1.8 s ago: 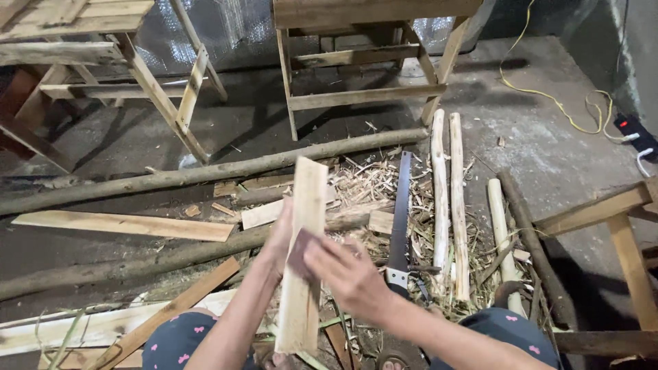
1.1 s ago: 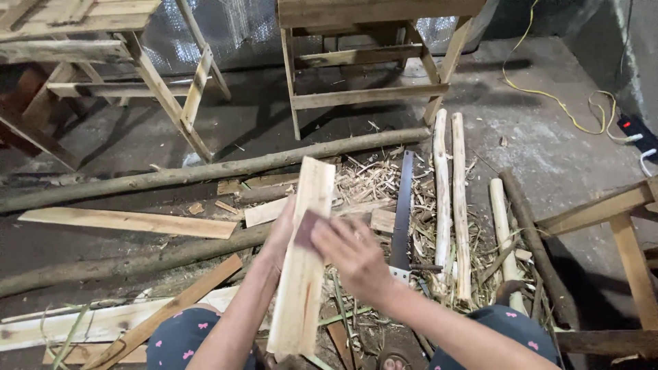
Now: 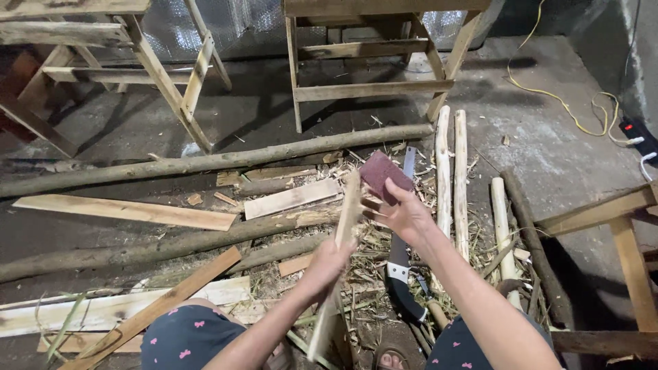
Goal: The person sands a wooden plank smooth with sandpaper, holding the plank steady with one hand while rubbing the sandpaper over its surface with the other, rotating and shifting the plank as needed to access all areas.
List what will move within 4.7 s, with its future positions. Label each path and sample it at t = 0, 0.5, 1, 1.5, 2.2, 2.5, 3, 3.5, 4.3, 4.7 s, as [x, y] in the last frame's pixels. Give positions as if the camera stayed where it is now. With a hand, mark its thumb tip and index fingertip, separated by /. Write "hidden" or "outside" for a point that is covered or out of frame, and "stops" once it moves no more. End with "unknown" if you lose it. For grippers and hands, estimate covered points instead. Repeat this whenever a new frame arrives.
short pale wooden plank: [336, 262] [310, 248] [340, 237] [339, 235] [337, 235] [327, 224] stops
folded maroon sandpaper: [385, 177] [373, 187] [403, 167] [373, 183] [377, 179] [337, 224] [332, 236] [335, 233] [329, 236] [327, 244]
left hand: [357, 238]/[347, 237] [350, 237]/[329, 191] [333, 206]/[367, 247] [327, 212]/[352, 235] [326, 215]/[351, 238] [310, 205]/[339, 217] [317, 210]/[333, 212] [317, 213]/[319, 203] [309, 204]/[334, 216] [314, 214]/[331, 214]
right hand: [388, 177]/[384, 182] [375, 187]/[371, 187] [395, 171]/[398, 167] [367, 195]/[361, 189] [385, 188]/[373, 170] [362, 239]/[335, 216] [345, 254]/[329, 231] [364, 241]/[331, 225] [335, 250]/[333, 235] [347, 265]/[333, 239]

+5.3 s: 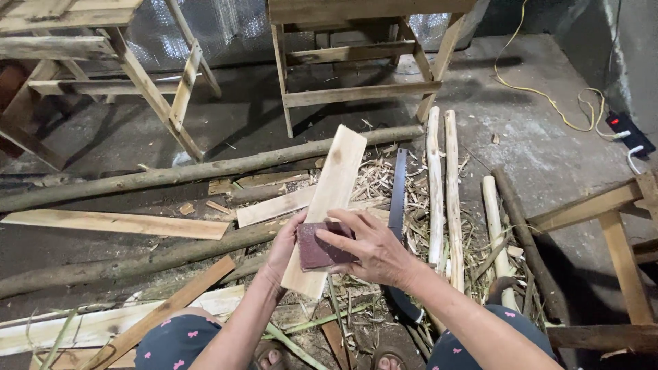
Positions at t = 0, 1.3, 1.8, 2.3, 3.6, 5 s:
short pale wooden plank: [325, 211] [334, 224] [328, 219] [330, 226] [325, 213] [319, 211]
folded maroon sandpaper: [324, 245] [374, 167] [345, 199] [349, 186] [340, 202] [333, 212]
left hand: [304, 213]/[322, 215] [316, 217]/[339, 236] [313, 215]/[334, 229] [324, 222]/[337, 224] [306, 206]/[329, 218] [300, 202]/[324, 221]
right hand: [328, 271]/[315, 230] [374, 189]/[376, 162] [349, 221]/[341, 193] [352, 207]/[347, 181] [345, 220]/[331, 196] [347, 235]/[331, 208]

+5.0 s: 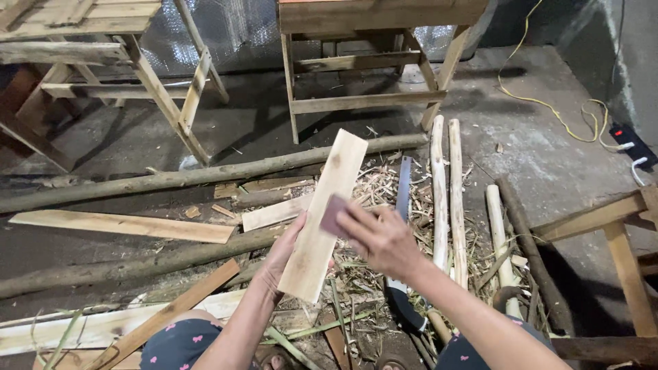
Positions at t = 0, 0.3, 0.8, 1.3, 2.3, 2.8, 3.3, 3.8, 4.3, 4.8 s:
short pale wooden plank: [323, 216] [337, 234] [334, 227] [333, 229] [329, 222] [329, 224] [331, 228] [330, 225] [330, 226] [322, 226]
folded maroon sandpaper: [337, 217] [394, 162] [353, 190] [356, 191] [336, 221] [335, 225] [353, 201] [337, 222] [365, 185] [340, 227]
left hand: [304, 206]/[327, 226] [322, 221]/[342, 240] [316, 214]/[338, 236] [318, 218]/[338, 231] [310, 212]/[337, 229] [311, 213]/[337, 227] [315, 212]/[340, 237] [312, 213]/[339, 233] [314, 213]/[340, 232] [303, 215]/[327, 234]
right hand: [350, 240]/[335, 212] [397, 185]/[395, 163] [358, 213]/[355, 189] [358, 213]/[357, 186] [347, 244]/[333, 218] [345, 250]/[330, 220] [355, 226]/[351, 194] [348, 241]/[334, 219] [371, 205]/[365, 184] [349, 247]/[336, 226]

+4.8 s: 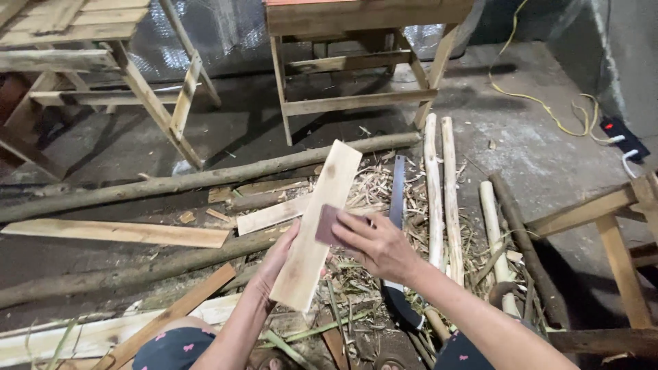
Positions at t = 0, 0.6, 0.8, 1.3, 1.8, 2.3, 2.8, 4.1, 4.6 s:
short pale wooden plank: [317, 226] [320, 227] [320, 229] [319, 226] [324, 233] [322, 230] [330, 240] [329, 227] [339, 238]
folded maroon sandpaper: [334, 226] [353, 199] [368, 177] [339, 218] [373, 172] [333, 219] [367, 165] [332, 225] [394, 165]
left hand: [298, 215]/[322, 233] [303, 212]/[328, 234] [302, 216]/[329, 240] [300, 215]/[328, 240] [310, 222]/[332, 244] [308, 222]/[327, 241] [320, 229]/[340, 237] [314, 214]/[331, 227] [327, 226]/[346, 234]
right hand: [344, 246]/[330, 225] [350, 215]/[350, 194] [377, 199]/[367, 179] [352, 229]/[335, 211] [380, 190]/[371, 174] [349, 238]/[336, 218] [374, 186]/[370, 167] [349, 240]/[332, 221] [397, 187]/[390, 166]

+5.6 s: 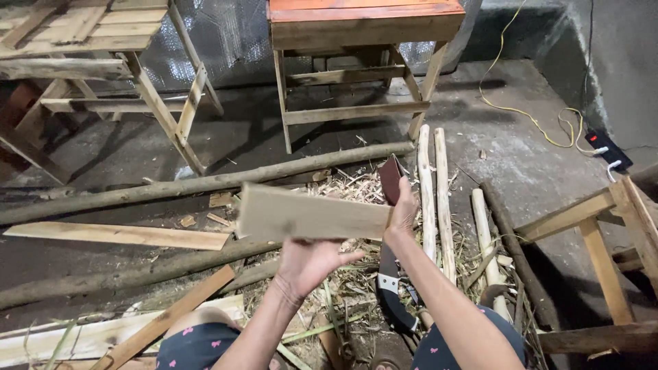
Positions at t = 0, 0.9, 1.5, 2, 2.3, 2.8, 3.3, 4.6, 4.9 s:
short pale wooden plank: [317, 217] [328, 232] [314, 235] [318, 241] [318, 246] [314, 234] [323, 248] [318, 238] [319, 243]
folded maroon sandpaper: [391, 180] [363, 178] [334, 218] [366, 178] [360, 179] [323, 227] [369, 172] [332, 224] [342, 207]
left hand: [286, 212]/[331, 208] [321, 209]/[352, 224] [311, 207]/[338, 230] [316, 215]/[342, 245] [318, 219]/[344, 249] [306, 211]/[332, 235] [322, 231]/[344, 253] [312, 224]/[333, 235] [312, 221]/[336, 249]
right hand: [398, 179]/[395, 181] [363, 198]/[366, 176] [347, 231]/[327, 220] [371, 202]/[363, 181] [367, 201]/[358, 183] [339, 238]/[320, 232] [374, 193]/[369, 173] [330, 249]/[328, 221] [348, 218]/[334, 207]

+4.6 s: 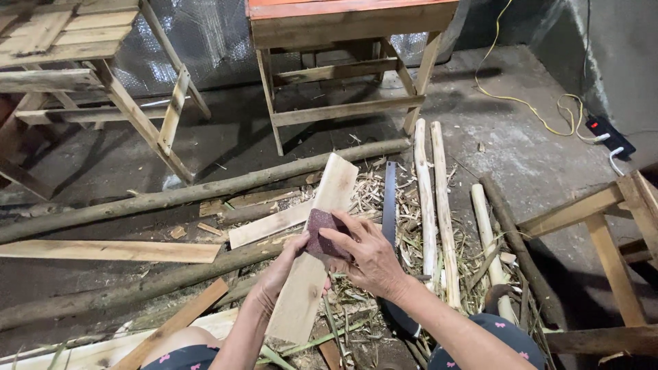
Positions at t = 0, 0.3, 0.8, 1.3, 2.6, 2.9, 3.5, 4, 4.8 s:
short pale wooden plank: [313, 249] [314, 254] [309, 256] [310, 254] [318, 254] [317, 253] [315, 249] [315, 258] [305, 261]
folded maroon sandpaper: [326, 233] [336, 216] [319, 256] [332, 225] [373, 178] [369, 182] [369, 190] [367, 192] [356, 197]
left hand: [305, 235]/[329, 243] [306, 231]/[333, 259] [298, 231]/[324, 250] [298, 227]/[331, 249] [316, 231]/[339, 252] [308, 230]/[339, 250] [305, 228]/[340, 241] [320, 243]/[325, 244] [310, 235]/[315, 233]
right hand: [326, 260]/[322, 231] [343, 226]/[327, 217] [338, 265]/[329, 261] [349, 250]/[330, 222] [380, 193]/[377, 169] [379, 195]/[375, 173] [385, 191]/[374, 180] [383, 193]/[372, 185] [366, 200]/[358, 182]

